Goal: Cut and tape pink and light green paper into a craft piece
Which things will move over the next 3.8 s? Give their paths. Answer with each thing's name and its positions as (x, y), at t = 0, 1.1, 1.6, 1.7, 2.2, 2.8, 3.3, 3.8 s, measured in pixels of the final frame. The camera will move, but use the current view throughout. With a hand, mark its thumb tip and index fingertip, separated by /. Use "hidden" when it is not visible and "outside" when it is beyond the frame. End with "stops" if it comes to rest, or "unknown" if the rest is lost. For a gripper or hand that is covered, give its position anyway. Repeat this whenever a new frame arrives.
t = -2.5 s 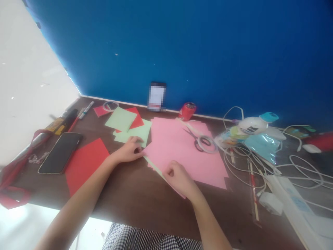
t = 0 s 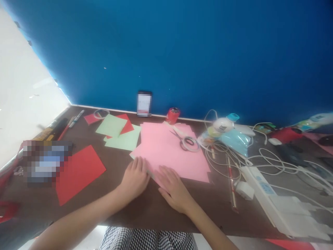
light green paper square: (111, 126) (111, 126) (113, 125) (119, 129) (137, 187) (136, 162) (150, 151) (152, 147)
black-handled scissors: (182, 140) (182, 140) (182, 140) (182, 140) (182, 140) (181, 141) (175, 147) (181, 144)
white tape roll: (190, 144) (190, 144) (190, 144) (190, 144) (199, 149) stops
pink paper sheet: (162, 154) (152, 155) (161, 155) stops
light green paper strip: (150, 174) (129, 158) (129, 158) (129, 158) hidden hidden hidden hidden
left hand: (148, 173)/(147, 161) (121, 139)/(118, 140) (121, 134)/(123, 135) (129, 137)/(131, 138) (138, 155)/(127, 153) (135, 149)/(131, 150) (143, 142)/(141, 139) (149, 151)/(148, 146)
right hand: (162, 186)/(157, 171) (157, 164)/(151, 158) (167, 156)/(163, 153) (177, 153)/(173, 149) (192, 151)/(190, 150) (181, 146)/(181, 145) (164, 149)/(167, 148) (169, 147)/(172, 150)

